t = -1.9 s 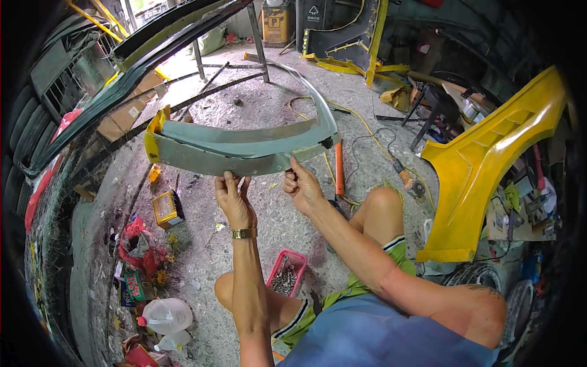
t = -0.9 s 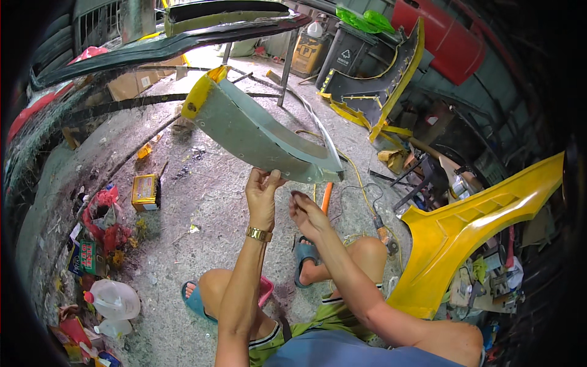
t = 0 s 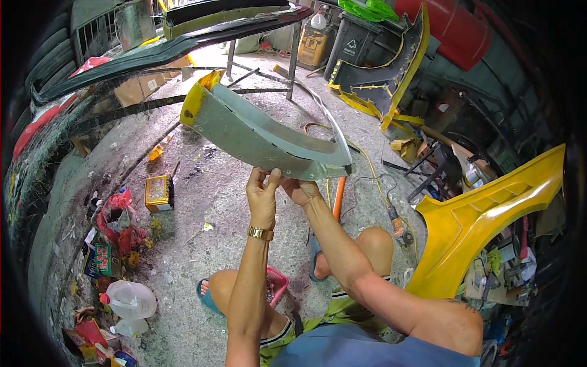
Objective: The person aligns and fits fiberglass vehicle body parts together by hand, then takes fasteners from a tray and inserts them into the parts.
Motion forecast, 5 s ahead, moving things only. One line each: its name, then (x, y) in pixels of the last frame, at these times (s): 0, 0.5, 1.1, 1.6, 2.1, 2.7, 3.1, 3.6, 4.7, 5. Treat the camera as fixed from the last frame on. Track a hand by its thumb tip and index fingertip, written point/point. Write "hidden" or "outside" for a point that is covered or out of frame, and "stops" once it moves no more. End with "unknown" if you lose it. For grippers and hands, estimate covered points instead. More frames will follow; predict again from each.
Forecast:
long curved grey fiberglass body part: (315, 149) (313, 148) (317, 153) (315, 153) (315, 151) (314, 155) (313, 157) (316, 159) (304, 157) (301, 157)
grey fiberglass side plate with yellow tip: (248, 142) (246, 145) (247, 151) (245, 154) (245, 156) (243, 164) (242, 166) (243, 168) (236, 150) (234, 150)
left hand: (277, 168)/(274, 163) (275, 170)/(274, 164) (273, 173)/(271, 164) (270, 175)/(266, 163) (270, 176)/(267, 163) (267, 180)/(263, 168) unknown
right hand: (293, 161)/(285, 153) (303, 166)/(297, 159) (313, 178)/(311, 172) (311, 181)/(306, 176) (315, 180)/(306, 177) (318, 185)/(300, 184) (317, 186)/(303, 186) (304, 180)/(297, 177) (308, 187)/(310, 181) (301, 188)/(310, 188)

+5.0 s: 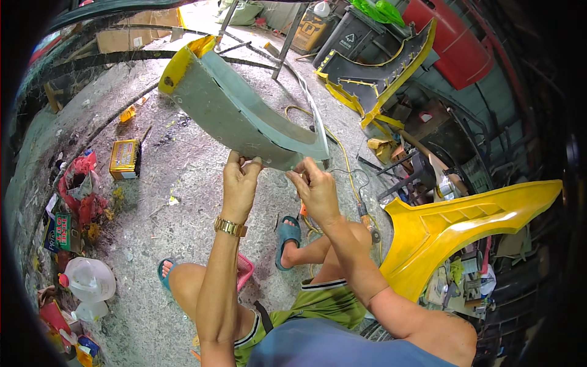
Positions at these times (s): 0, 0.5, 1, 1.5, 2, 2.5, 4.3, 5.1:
long curved grey fiberglass body part: (297, 139) (309, 153) (298, 152) (303, 161) (280, 140) (226, 88) (328, 150) (340, 158)
grey fiberglass side plate with yellow tip: (223, 119) (224, 155) (200, 159) (210, 148) (264, 72) (268, 88) (251, 115) (245, 130)
short metal bolt: (301, 173) (282, 202) (317, 184) hidden hidden hidden hidden hidden
left hand: (260, 159)/(255, 143) (255, 156)/(244, 156) (242, 162)/(233, 162) (261, 162)/(248, 151) (270, 156)/(274, 142) (253, 148)/(277, 138) (249, 150)/(257, 137) (246, 155)/(263, 140)
right hand: (291, 173)/(300, 174) (283, 203)/(290, 201) (310, 194)/(308, 194) (254, 144)/(256, 134) (325, 114)/(327, 115) (319, 139)/(325, 138) (263, 112)/(275, 112) (263, 133)/(275, 131)

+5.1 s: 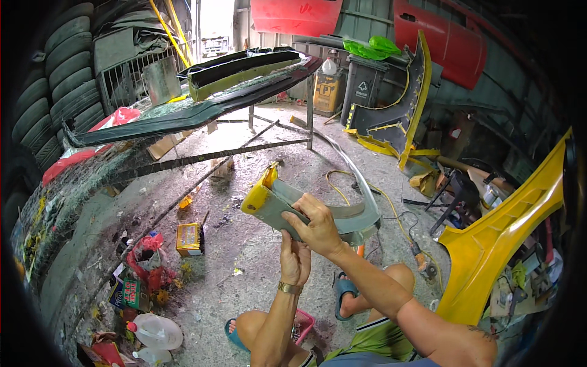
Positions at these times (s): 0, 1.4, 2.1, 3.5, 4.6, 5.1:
long curved grey fiberglass body part: (353, 217) (356, 222) (325, 194) (270, 184) (265, 188) (262, 189)
grey fiberglass side plate with yellow tip: (278, 213) (287, 218) (298, 196) (296, 177) (292, 181) (288, 182)
left hand: (283, 230)/(296, 216) (283, 231)/(300, 216) (283, 208)/(294, 198) (282, 189)/(291, 189) (278, 191)/(287, 187) (277, 192)/(285, 198)
right hand: (289, 214)/(297, 211) (299, 221)/(309, 218) (341, 300)/(335, 297) unknown

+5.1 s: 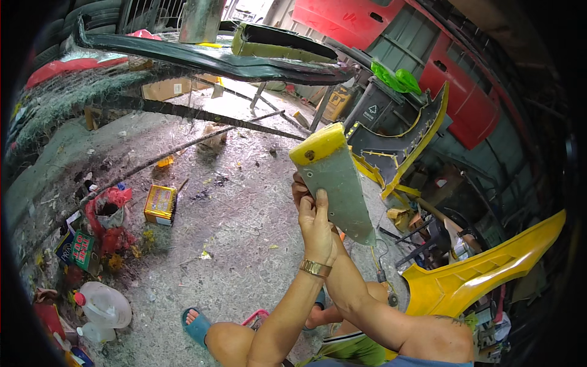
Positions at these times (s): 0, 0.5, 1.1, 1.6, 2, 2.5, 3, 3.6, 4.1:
long curved grey fiberglass body part: (301, 181) (290, 182) (338, 234) (316, 219) (331, 221) (358, 224) stops
grey fiberglass side plate with yellow tip: (336, 183) (325, 185) (301, 239) (281, 215) (293, 218) (310, 207) (300, 208) stops
long silver bolt: hidden hidden hidden hidden hidden (347, 294) (329, 256) (332, 257) hidden
left hand: (320, 190)/(324, 199) (316, 193)/(316, 191) (266, 210)/(272, 200) (258, 213)/(271, 209) (260, 207)/(272, 200) (288, 206)/(297, 198) (276, 203)/(286, 196) (278, 203)/(286, 197) (282, 205)/(289, 201)

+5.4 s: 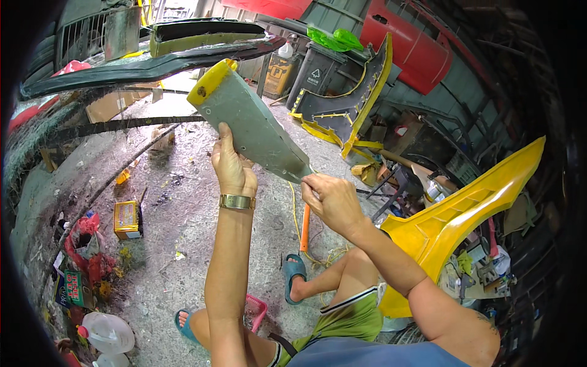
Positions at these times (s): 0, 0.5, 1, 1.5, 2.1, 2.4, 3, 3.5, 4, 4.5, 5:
long curved grey fiberglass body part: (299, 153) (280, 134) (279, 133) hidden hidden hidden hidden hidden hidden hidden hidden
grey fiberglass side plate with yellow tip: (251, 126) (246, 126) (244, 127) (244, 126) (281, 129) (291, 136) (296, 135) (283, 144) (274, 136) (270, 135) (274, 132)
left hand: (221, 124)/(233, 125) (223, 128)/(233, 133) (222, 130)/(232, 131) (226, 127)/(236, 134) (261, 137)/(275, 133) (273, 142)/(283, 141) (280, 138)/(281, 141) (267, 152)/(268, 150) (257, 145)/(258, 140) (258, 145)/(261, 141) (263, 144)/(266, 143)
right hand: (307, 186)/(311, 188) (300, 185)/(307, 187) (303, 189)/(304, 188) (299, 185)/(301, 184) (317, 185)/(317, 195) (318, 193)/(316, 204) (321, 260)/(316, 255) (285, 295)/(271, 233) (267, 265)/(269, 193) (261, 220)/(269, 187) (260, 243)/(272, 186)

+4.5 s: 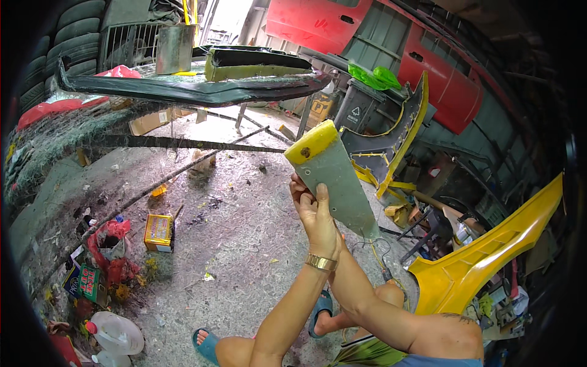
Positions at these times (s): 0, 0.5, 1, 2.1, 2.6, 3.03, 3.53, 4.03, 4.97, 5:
grey fiberglass side plate with yellow tip: (333, 179) (337, 177) (335, 177) (346, 184) (331, 182) (338, 183) (335, 185) (333, 186) (328, 185) (323, 185)
left hand: (319, 187)/(320, 183) (325, 187)/(326, 185) (322, 186)/(321, 180) (333, 191)/(315, 170) (318, 186)/(315, 168) (323, 189)/(320, 172) (317, 187)/(315, 171) (306, 182)/(315, 169) stops
right hand: (325, 260)/(324, 227) (318, 280)/(327, 226) (320, 291)/(321, 235) (309, 244)/(304, 228) (321, 258)/(315, 263) (363, 230)/(367, 239) (365, 238)/(362, 246) (363, 239)/(358, 248) (367, 249)/(363, 252) (368, 253)/(364, 256)

